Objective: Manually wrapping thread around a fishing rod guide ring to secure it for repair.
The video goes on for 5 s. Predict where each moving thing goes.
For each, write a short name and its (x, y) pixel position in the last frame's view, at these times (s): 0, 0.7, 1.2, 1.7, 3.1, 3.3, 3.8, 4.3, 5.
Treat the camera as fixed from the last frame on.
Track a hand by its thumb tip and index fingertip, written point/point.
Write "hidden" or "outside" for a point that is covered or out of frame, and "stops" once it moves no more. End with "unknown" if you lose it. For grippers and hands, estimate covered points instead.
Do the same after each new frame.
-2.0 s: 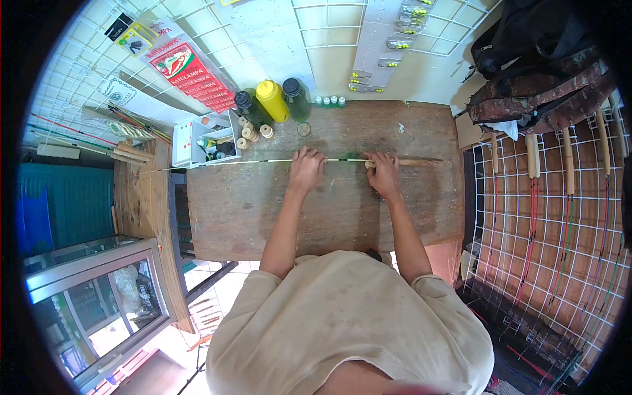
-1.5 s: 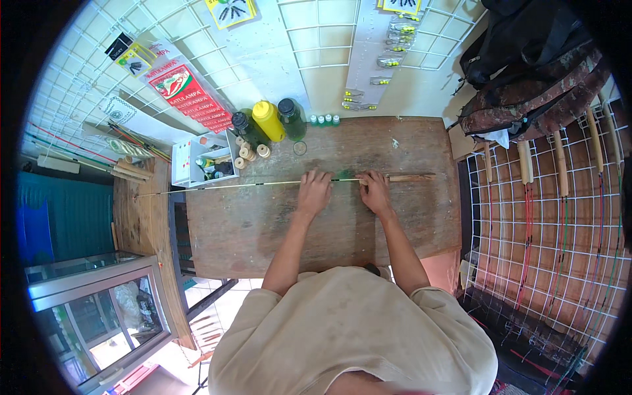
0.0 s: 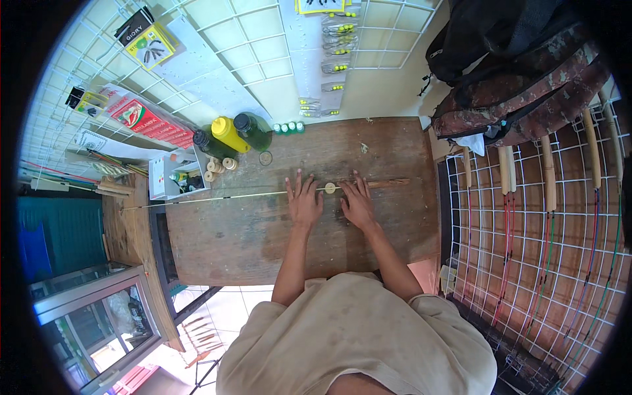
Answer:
pale yellow fishing rod with wooden handle: (265, 194) (261, 194) (256, 191) (254, 189) (255, 186) (256, 187) (261, 191) (264, 196) (279, 180)
small round wooden spool: (330, 188) (330, 188) (331, 186) (330, 185) (334, 182) (344, 176) (355, 173) stops
left hand: (319, 193)/(316, 182) (315, 191)/(313, 180) (302, 193)/(300, 176) (300, 187)/(300, 178) (296, 183)/(297, 177) (297, 185)/(298, 178) (301, 187)/(303, 182) (314, 189)/(312, 176) (332, 185)/(333, 181)
right hand: (344, 200)/(341, 181) (341, 195)/(338, 178) (333, 191)/(328, 178) (334, 193)/(329, 177) (339, 188)/(332, 177) (345, 184)/(341, 172) (351, 177)/(350, 166) stops

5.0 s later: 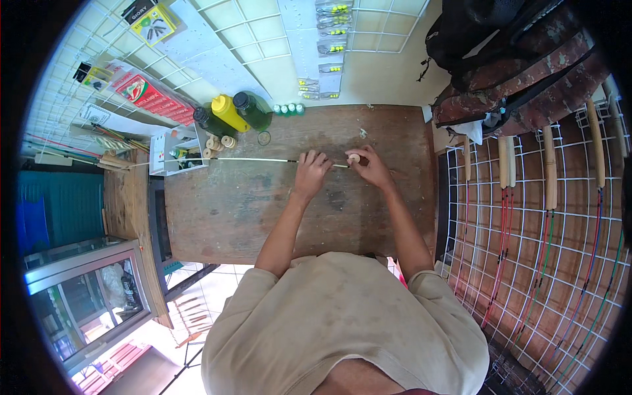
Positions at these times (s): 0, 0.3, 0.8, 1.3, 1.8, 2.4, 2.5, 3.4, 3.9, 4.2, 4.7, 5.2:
pale yellow fishing rod with wooden handle: (276, 160) (271, 163) (269, 166) (265, 169) (264, 169) (268, 171) (268, 169) (270, 172) (270, 173) (269, 172) (237, 176) (218, 175)
small round wooden spool: (354, 159) (348, 159) (350, 160) (347, 163) hidden hidden hidden hidden hidden hidden hidden (346, 174)
left hand: (329, 168)/(330, 164) (321, 169)/(323, 165) (313, 172)/(316, 168) (307, 174)/(310, 170) (305, 173)/(307, 171) (313, 172)/(312, 167) (319, 171)/(317, 166) (324, 173)/(321, 164) (328, 173)/(326, 164) (319, 174)/(318, 165) (283, 186)/(281, 174) (243, 198)/(243, 187)
right hand: (350, 161)/(348, 150) (346, 158)/(344, 156) (345, 158)/(345, 155) (340, 170)/(341, 161) (346, 177)/(342, 164) (346, 177)/(345, 165) (346, 176)/(345, 165) (348, 177)/(347, 164) (346, 177)/(347, 160) (341, 176)/(345, 160) (311, 182)/(313, 168) (265, 192)/(262, 184)

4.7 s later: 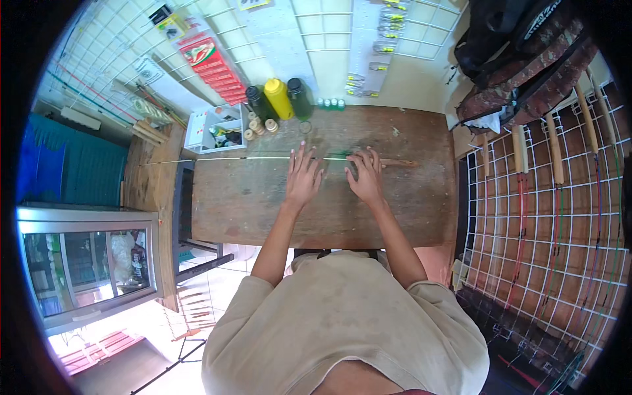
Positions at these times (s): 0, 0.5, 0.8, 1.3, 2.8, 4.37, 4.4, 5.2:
pale yellow fishing rod with wooden handle: (276, 158) (256, 157) (255, 155) (257, 157) (260, 157) (305, 160) stops
left hand: (320, 172)/(320, 160) (277, 183)/(278, 172) (280, 179)/(282, 167) (286, 173)/(286, 168) (305, 171)/(303, 167) (374, 170)/(375, 158) stops
right hand: (347, 170)/(349, 158) (301, 177)/(299, 169) (296, 179)/(293, 170) (299, 175)/(295, 167) (314, 176)/(313, 172) (377, 172)/(380, 160) stops

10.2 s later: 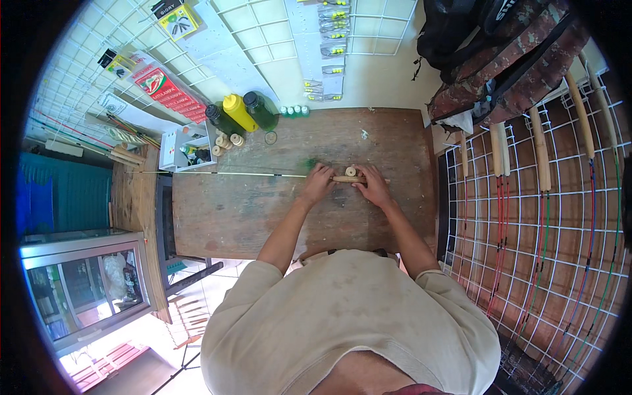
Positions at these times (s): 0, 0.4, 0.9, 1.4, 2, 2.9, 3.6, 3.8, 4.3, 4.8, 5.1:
pale yellow fishing rod with wooden handle: (275, 175) (272, 175) (262, 169) (252, 156) (281, 128) (206, 131) (184, 137) (171, 139) (149, 145) (116, 144) (104, 145)
left hand: (336, 184)/(337, 171) (336, 182)/(336, 173) (334, 191)/(328, 184) (323, 179)/(320, 172) (319, 178)/(317, 164) (251, 180)/(246, 171) (211, 187)/(207, 179) (208, 188)/(203, 180) (192, 191)/(186, 183) (150, 185)/(145, 178) (136, 181)/(132, 176)
right hand: (352, 186)/(355, 166) (351, 183)/(348, 173) (348, 181)/(348, 172) (335, 183)/(334, 172) (326, 181)/(324, 168) (257, 182)/(252, 169) (217, 189)/(214, 177) (214, 190)/(212, 178) (196, 193)/(190, 180) (152, 185)/(147, 175) (137, 182)/(133, 173)

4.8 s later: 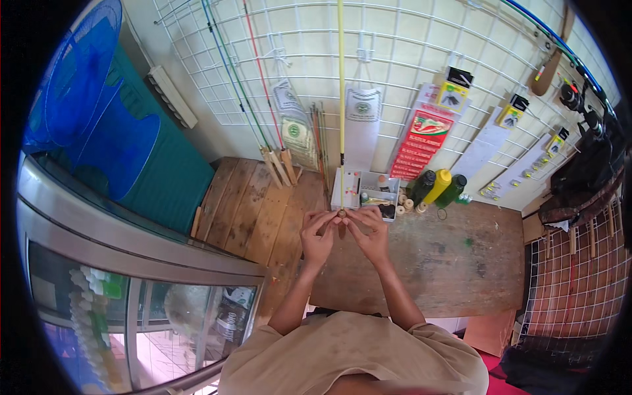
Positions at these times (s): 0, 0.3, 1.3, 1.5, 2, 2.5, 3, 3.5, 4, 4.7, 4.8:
pale yellow fishing rod with wooden handle: (342, 153) (297, 140) (265, 125) (262, 122) (264, 118) (264, 119) (259, 120) stops
left hand: (336, 221)/(335, 211) (307, 208)/(305, 199) (279, 181)/(277, 178) (280, 178)/(276, 173) (283, 176)/(278, 169) (283, 177)/(280, 170) (284, 178)/(277, 171) (293, 179)/(289, 174) (318, 174)/(321, 165) (324, 178)/(325, 171) (326, 179)/(325, 171)
right hand: (346, 223)/(347, 210) (315, 210)/(315, 197) (285, 182)/(284, 175) (286, 178)/(283, 168) (288, 178)/(287, 166) (293, 180)/(291, 169) (295, 181)/(292, 169) (314, 178)/(312, 168) (331, 166)/(332, 160) (333, 171)/(335, 170) (332, 172)/(333, 170)

